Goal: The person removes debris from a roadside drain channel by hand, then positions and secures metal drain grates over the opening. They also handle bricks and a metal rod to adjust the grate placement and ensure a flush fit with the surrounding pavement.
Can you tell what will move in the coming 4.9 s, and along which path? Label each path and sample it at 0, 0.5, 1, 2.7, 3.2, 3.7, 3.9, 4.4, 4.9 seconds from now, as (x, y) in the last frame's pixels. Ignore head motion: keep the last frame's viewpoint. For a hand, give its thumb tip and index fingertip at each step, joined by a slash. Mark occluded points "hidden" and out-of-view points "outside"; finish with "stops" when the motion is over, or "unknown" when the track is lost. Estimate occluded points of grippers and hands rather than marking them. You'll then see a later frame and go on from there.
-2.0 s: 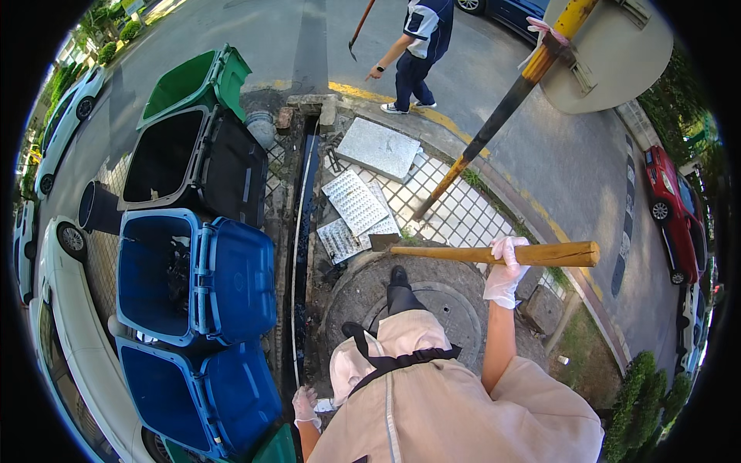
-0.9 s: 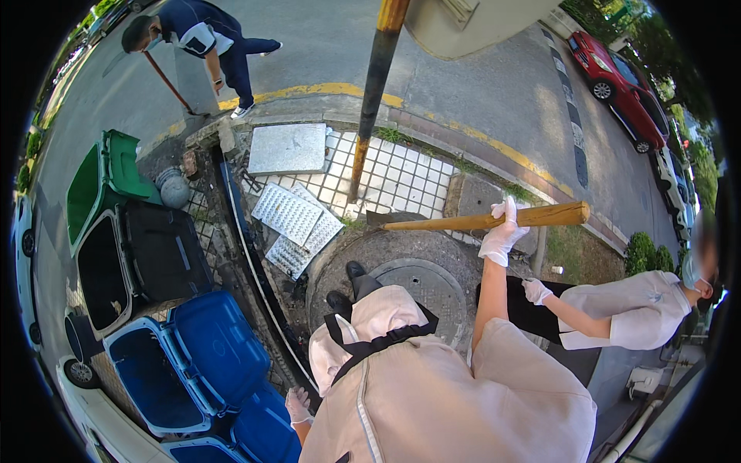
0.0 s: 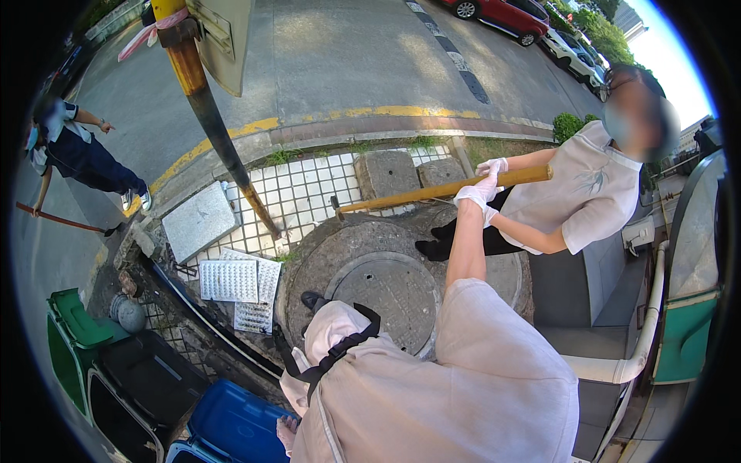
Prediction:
wooden-handled hoe: (440, 191) (451, 182) (451, 169) (293, 70) (293, 70) hidden hidden hidden hidden
left hand: (277, 416)/(282, 414) (275, 415)/(277, 412) (278, 411)/(283, 409) (195, 300)/(199, 301) (187, 274)/(193, 274) (181, 258)/(187, 255) (187, 245)/(190, 241) (186, 224)/(190, 221) (182, 244)/(185, 241)
right hand: (496, 164)/(489, 175) (498, 156)/(487, 165) (506, 130)/(501, 141) (269, 204)/(278, 201) (237, 178)/(244, 176) (176, 154)/(180, 152) (152, 165)/(157, 162) (128, 204)/(132, 199) (130, 205)/(133, 200)

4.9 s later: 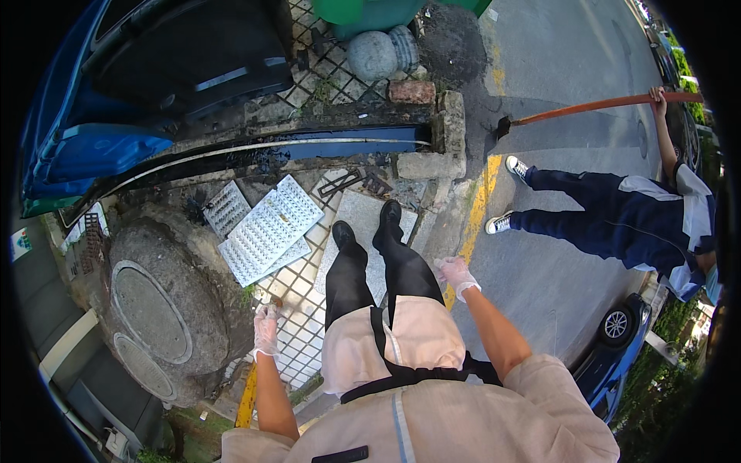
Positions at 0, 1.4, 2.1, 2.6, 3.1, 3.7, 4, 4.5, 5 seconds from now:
metal hook rod: hidden (411, 163) (411, 163) (411, 163) (456, 158) (387, 158) (364, 161) (354, 168) (345, 167)
left hand: (272, 306)/(277, 307) (324, 189)/(322, 185) (302, 235)/(301, 237) (300, 237)/(299, 238) (301, 236)/(293, 233) (305, 233)/(300, 231) (298, 230)/(303, 227) stops
right hand: (437, 260)/(439, 268) (392, 176)/(401, 174) (376, 187)/(383, 183) (379, 183)/(384, 178) (457, 153)/(473, 157) (396, 153)/(411, 159) (384, 160)/(390, 160) (385, 169)/(387, 167) (375, 165)/(382, 168)

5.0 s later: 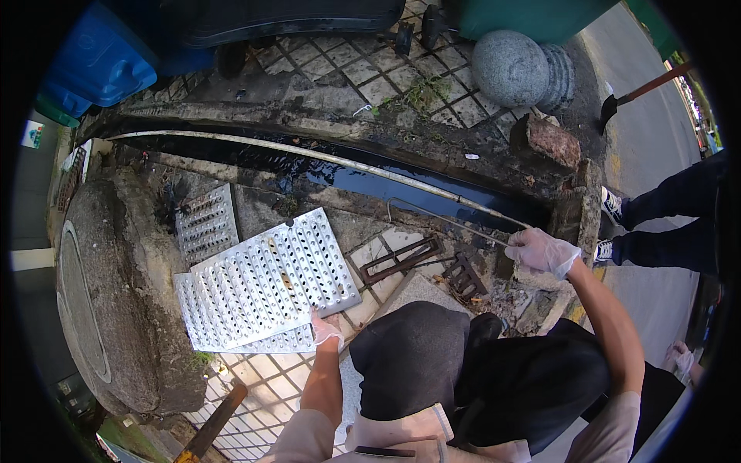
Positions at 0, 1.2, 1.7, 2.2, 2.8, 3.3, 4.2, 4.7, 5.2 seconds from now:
metal hook rod: (486, 236) (547, 235) (535, 234) (555, 242) (587, 275) (564, 312) (548, 322) (584, 381) (604, 421)
perforated silver drain cover: (271, 281) (277, 280) (282, 274) (327, 213) (398, 198) (310, 229) (286, 250) (286, 257) (286, 257)
left hand: (308, 308)/(319, 302) (311, 303)/(313, 297) (304, 301)/(304, 291) (341, 267)/(336, 252) (386, 235)/(386, 223) (304, 281)/(298, 268) (285, 305)/(294, 306) (255, 355)/(259, 347) outside
right hand: (510, 251)/(518, 259) (558, 253)/(565, 265) (554, 253)/(560, 263) (569, 259)/(577, 269) (598, 298)/(598, 309) (573, 353)/(573, 365) (567, 363)/(569, 376) (593, 416)/(591, 424) (611, 448)/(609, 454)

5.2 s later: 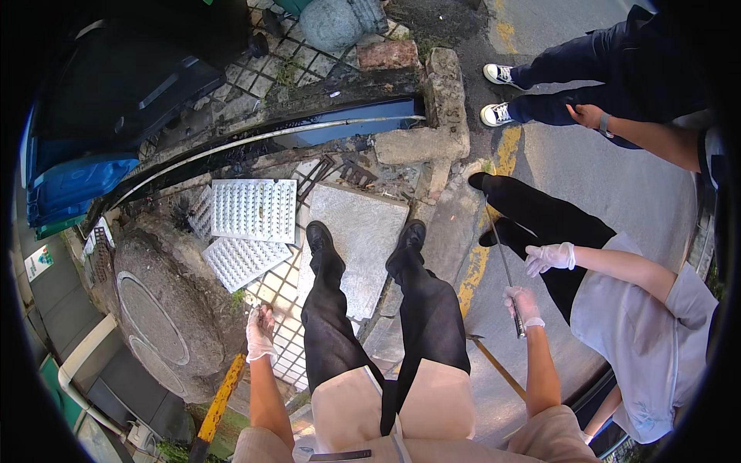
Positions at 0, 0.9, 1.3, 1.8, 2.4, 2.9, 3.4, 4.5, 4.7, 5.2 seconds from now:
metal hook rod: (505, 264) (550, 213) (598, 177) stops
small rusty iron grate piece: (358, 175) (358, 175) (358, 175) (358, 175) (362, 175) (354, 153) (370, 117) (398, 86) (404, 93) (411, 95)
left hand: (255, 310)/(259, 307) (266, 319)/(271, 315) (280, 291)/(283, 286) (329, 195)/(327, 190) (355, 168)/(356, 168) (350, 147)/(348, 150) (372, 112)/(377, 107) (404, 101)/(396, 99) (411, 110)/(406, 109) (417, 111)/(412, 109)
right hand: (508, 290)/(508, 297) (548, 248)/(545, 252) (522, 259)/(518, 263) (446, 162)/(450, 161) (440, 145)/(444, 145) (400, 151)/(402, 151) (389, 126)/(397, 123) (414, 109)/(426, 114) (435, 98)/(442, 104) (443, 97)/(444, 102)

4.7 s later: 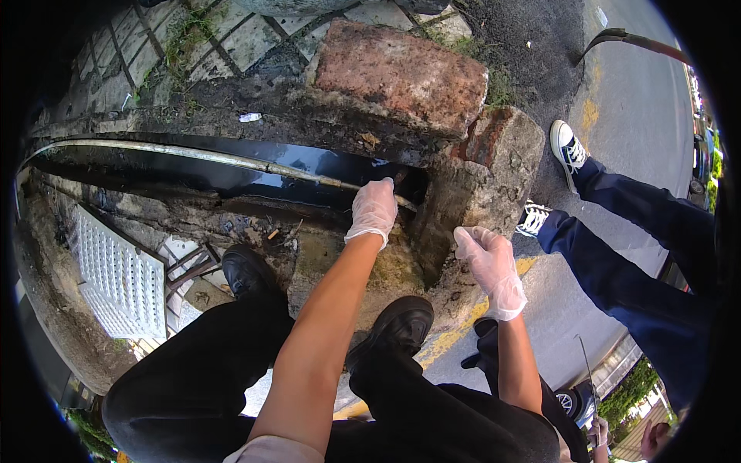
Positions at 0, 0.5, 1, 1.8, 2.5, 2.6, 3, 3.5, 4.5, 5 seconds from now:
small rusty iron grate piece: (397, 179) (409, 180) (424, 191) (431, 187) (402, 194) (409, 195) (421, 190) (401, 183) (419, 189) (424, 191)
left hand: (393, 196)/(385, 189) (403, 195)/(395, 183) (404, 190)/(398, 188) (405, 191)/(395, 182) (405, 200)/(398, 183) (403, 202)/(399, 184) (407, 200)/(402, 178) (366, 188)/(366, 187) (360, 173)/(357, 173) (355, 186)/(355, 181)
right hand: (460, 232)/(464, 241) (480, 245)/(473, 247) (485, 251)/(477, 249) (490, 259)/(479, 256) (488, 247)/(478, 243) (486, 248)/(477, 242) (485, 246)/(476, 242) (403, 240)/(405, 239) (402, 199)/(408, 206) (408, 200)/(417, 206)

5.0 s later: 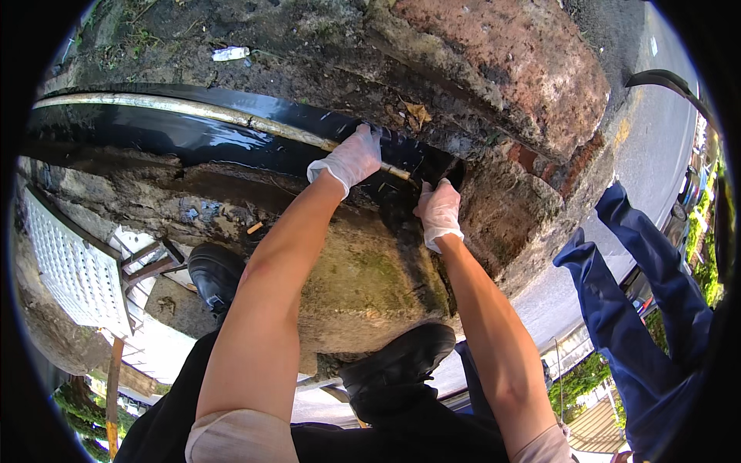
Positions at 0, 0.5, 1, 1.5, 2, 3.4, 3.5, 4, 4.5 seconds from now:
small rusty iron grate piece: (442, 174) (443, 175) (429, 169) (423, 169) (436, 171) stops
left hand: (360, 157)/(360, 149) (364, 156)/(361, 155) (361, 152)/(359, 150) (361, 153)/(360, 149) (359, 152)/(356, 147) (352, 145)/(350, 145) stops
right hand: (423, 183)/(431, 191) (420, 184)/(431, 193) (408, 179)/(413, 191) (404, 179)/(412, 186) (418, 181)/(431, 181) (421, 184)/(434, 190) (418, 185)/(432, 190) (421, 179)/(428, 192) (423, 178)/(426, 193)

